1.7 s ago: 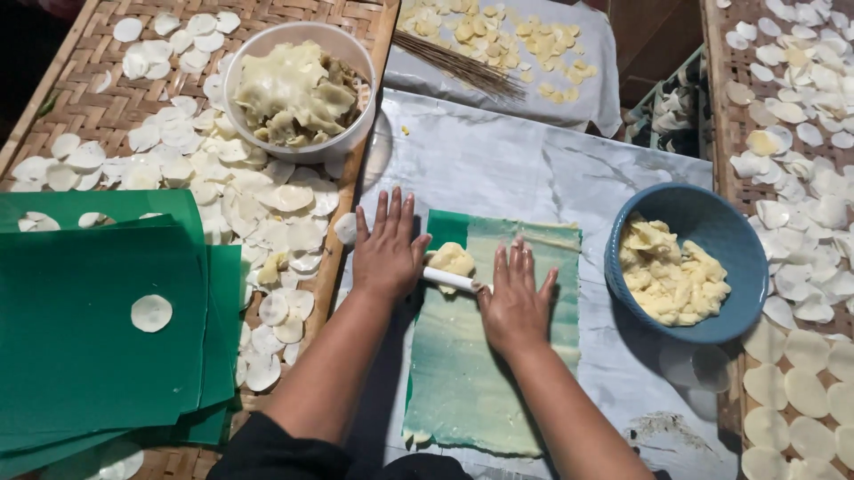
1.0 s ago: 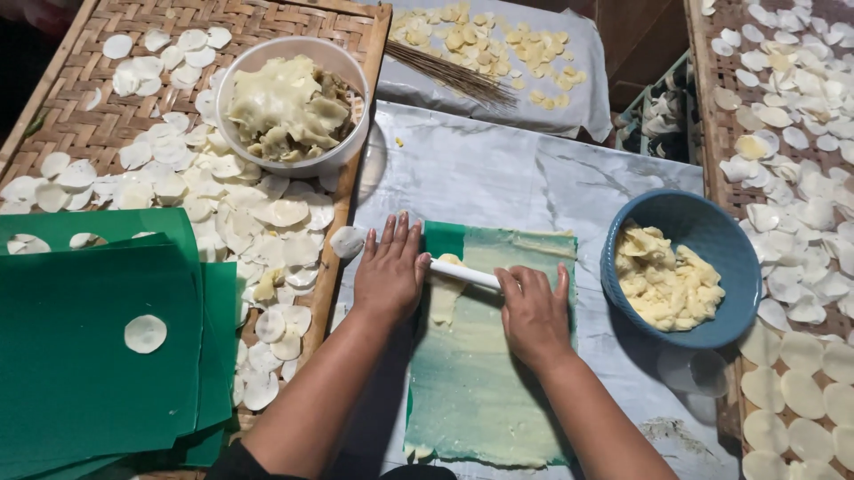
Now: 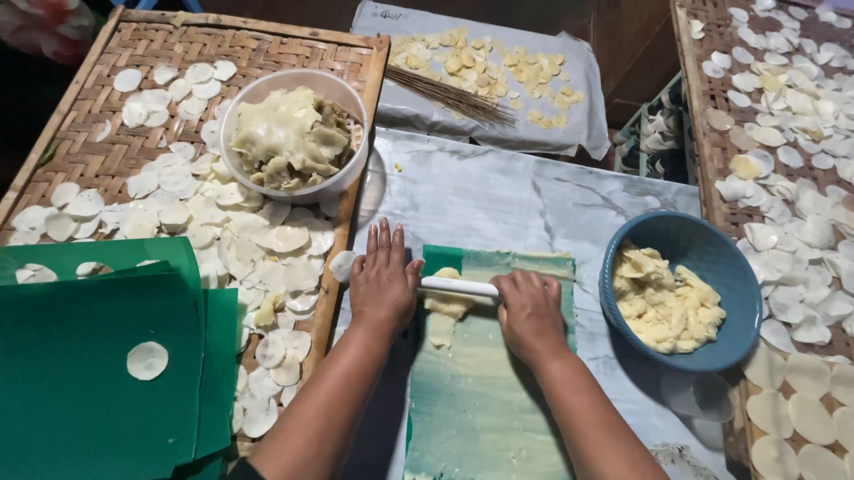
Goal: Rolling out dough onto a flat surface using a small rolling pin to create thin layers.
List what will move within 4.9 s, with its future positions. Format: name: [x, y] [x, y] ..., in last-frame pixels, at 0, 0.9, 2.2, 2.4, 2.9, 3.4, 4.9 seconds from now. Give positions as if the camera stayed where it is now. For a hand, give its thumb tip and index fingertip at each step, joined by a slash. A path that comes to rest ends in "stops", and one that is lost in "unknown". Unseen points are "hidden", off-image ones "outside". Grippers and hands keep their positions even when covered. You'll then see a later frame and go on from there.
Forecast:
small white rolling pin: [460, 287] [459, 299] [462, 280] [458, 265] [458, 264] [453, 252] [459, 283]
left hand: [422, 259]/[399, 227] [410, 294]/[394, 254] [417, 258]/[406, 227] [420, 221]/[401, 192] [427, 222]/[411, 194] [421, 221]/[406, 194] [413, 250]/[394, 219]
right hand: [500, 308]/[492, 285] [480, 324]/[497, 277] [483, 298]/[496, 257] [481, 249]/[497, 215] [481, 251]/[492, 214] [479, 250]/[491, 213] [494, 302]/[491, 276]

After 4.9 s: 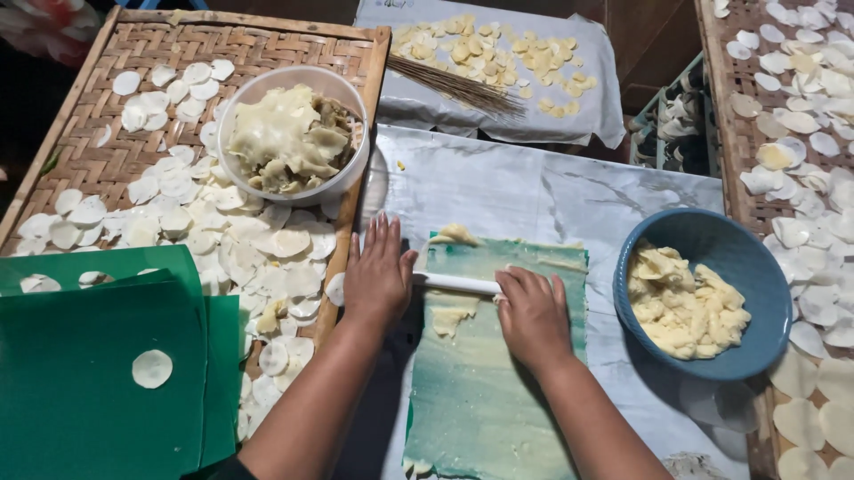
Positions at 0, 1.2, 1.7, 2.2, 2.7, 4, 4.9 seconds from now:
small white rolling pin: [463, 284] [447, 305] [466, 310] [463, 324] [472, 328] [452, 347] [466, 337]
left hand: [415, 252]/[395, 220] [358, 302]/[333, 262] [424, 276]/[409, 241] [412, 285]/[397, 249] [424, 299]/[412, 262] [443, 295]/[444, 251] [430, 287]/[422, 251]
right hand: [500, 303]/[496, 276] [501, 330]/[506, 290] [500, 329]/[490, 296] [486, 344]/[501, 297] [516, 360]/[509, 320] [442, 386]/[469, 337] [499, 370]/[499, 321]

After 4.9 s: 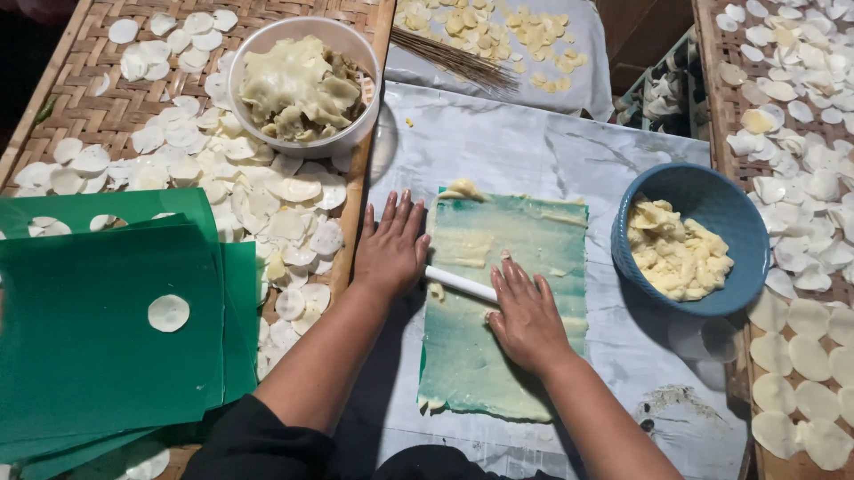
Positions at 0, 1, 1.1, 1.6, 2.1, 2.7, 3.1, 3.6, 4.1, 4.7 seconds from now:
small white rolling pin: [462, 284] [452, 325] [446, 330] [447, 351] [447, 364] [439, 404] [471, 342] [473, 249] [479, 245] [477, 257]
left hand: [429, 236]/[420, 204] [417, 275]/[398, 240] [409, 296]/[394, 259] [411, 315]/[396, 276] [412, 329]/[407, 287] [395, 377]/[380, 336] [420, 348]/[418, 313] [441, 247]/[426, 213] [436, 219]/[418, 186] [438, 234]/[418, 203]
right hand: [493, 314]/[493, 270] [483, 312]/[498, 274] [475, 337]/[487, 295] [484, 351]/[499, 308] [486, 365]/[501, 324] [480, 421]/[481, 382] [518, 355]/[511, 330] [493, 259]/[495, 217] [478, 240]/[500, 196] [478, 260]/[493, 218]

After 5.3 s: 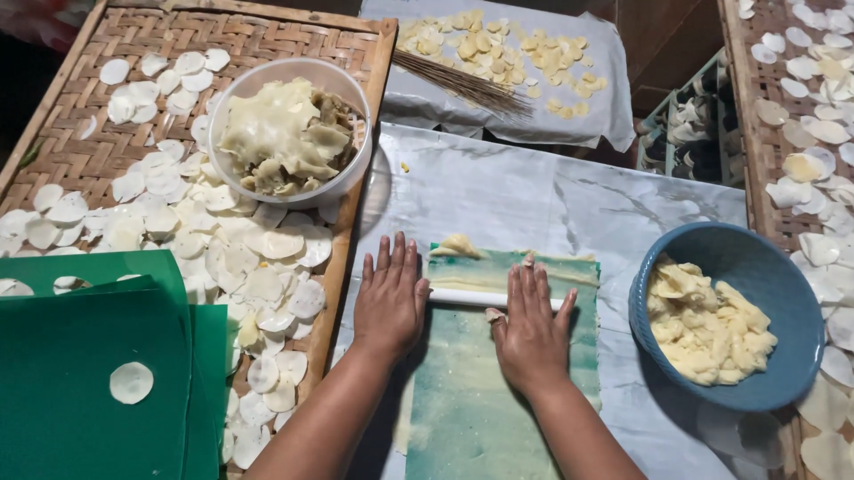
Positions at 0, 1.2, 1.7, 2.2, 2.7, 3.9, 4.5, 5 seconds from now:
small white rolling pin: [483, 299] [468, 269] [469, 279] [465, 272] [467, 255] [463, 278] [465, 270] [468, 323]
left hand: [426, 281]/[412, 242] [432, 219]/[410, 184] [433, 253]/[419, 216] [434, 227]/[414, 193] [435, 193]/[412, 163] [430, 229]/[409, 192] [431, 213]/[406, 182] [407, 311]/[388, 266]
right hand: [496, 317]/[513, 271] [480, 235]/[497, 198] [492, 280]/[501, 234] [488, 263]/[507, 213] [486, 209]/[518, 172] [480, 266]/[507, 218] [482, 241]/[510, 199] [508, 347]/[518, 311]

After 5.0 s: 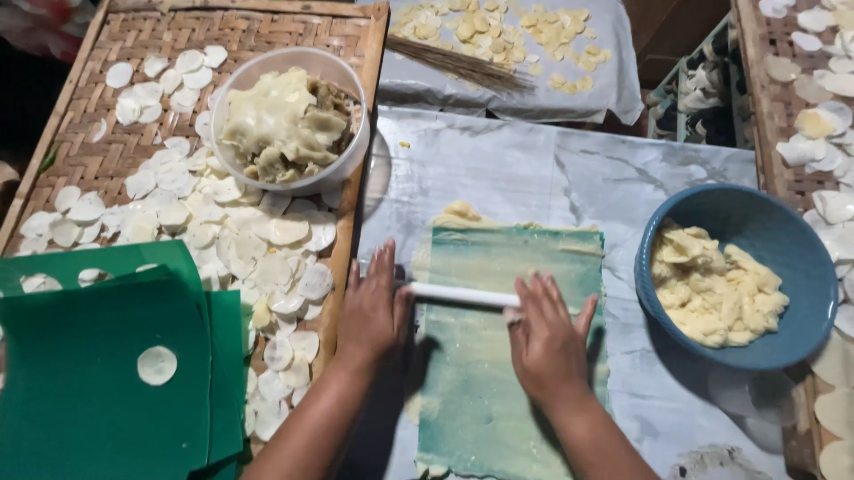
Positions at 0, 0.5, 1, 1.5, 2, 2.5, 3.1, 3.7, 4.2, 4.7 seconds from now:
small white rolling pin: [470, 296] [462, 350] [463, 372] [467, 397] [459, 457] [550, 366] [553, 376] [564, 399] [569, 420] [580, 450]
left hand: [409, 288]/[387, 246] [411, 348]/[394, 303] [427, 342]/[402, 299] [428, 348]/[402, 302] [369, 448]/[389, 408] [483, 369]/[495, 354] [510, 357]/[496, 309] [533, 377]/[512, 329] [538, 376]/[512, 327] [551, 402]/[515, 351]
right hand: [510, 316]/[518, 281] [485, 378]/[503, 325] [493, 366]/[499, 320] [503, 361]/[519, 318] outside/[501, 454] [625, 379]/[606, 355] [601, 380]/[611, 329] [605, 382]/[619, 336] [614, 396]/[619, 350] [621, 413]/[629, 365]

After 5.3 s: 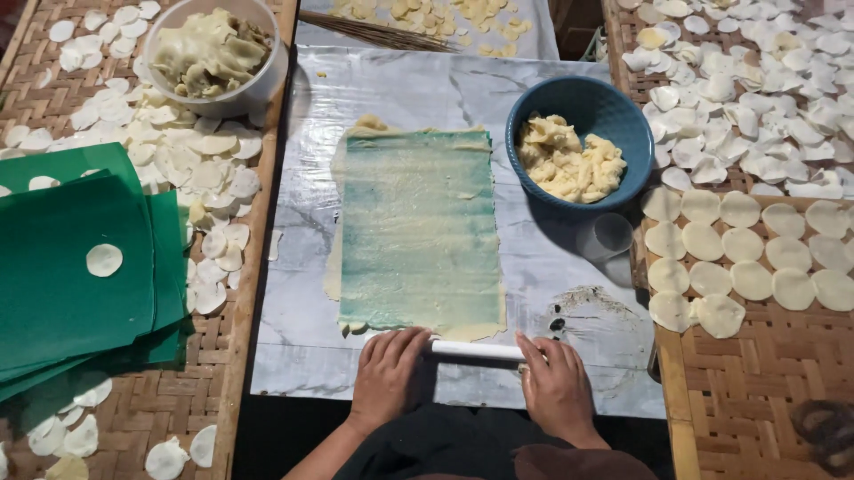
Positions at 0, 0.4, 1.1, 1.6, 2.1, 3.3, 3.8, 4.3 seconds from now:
small white rolling pin: [478, 351] [471, 343] [440, 187] [439, 153] [425, 133] [416, 137] [407, 143] [390, 120]
left hand: [418, 367]/[424, 329] [405, 360]/[414, 326] [397, 202]/[395, 186] [398, 154]/[395, 120] [424, 139]/[424, 131] [329, 148]/[322, 120] [376, 124]/[363, 95] [328, 57]/[319, 30]
right hand: [529, 371]/[521, 335] [537, 358]/[515, 324] [486, 194]/[484, 157] [444, 161]/[467, 124] [451, 78]/[475, 43] [434, 152]/[417, 128] [402, 134]/[406, 99] [419, 144]/[420, 127]

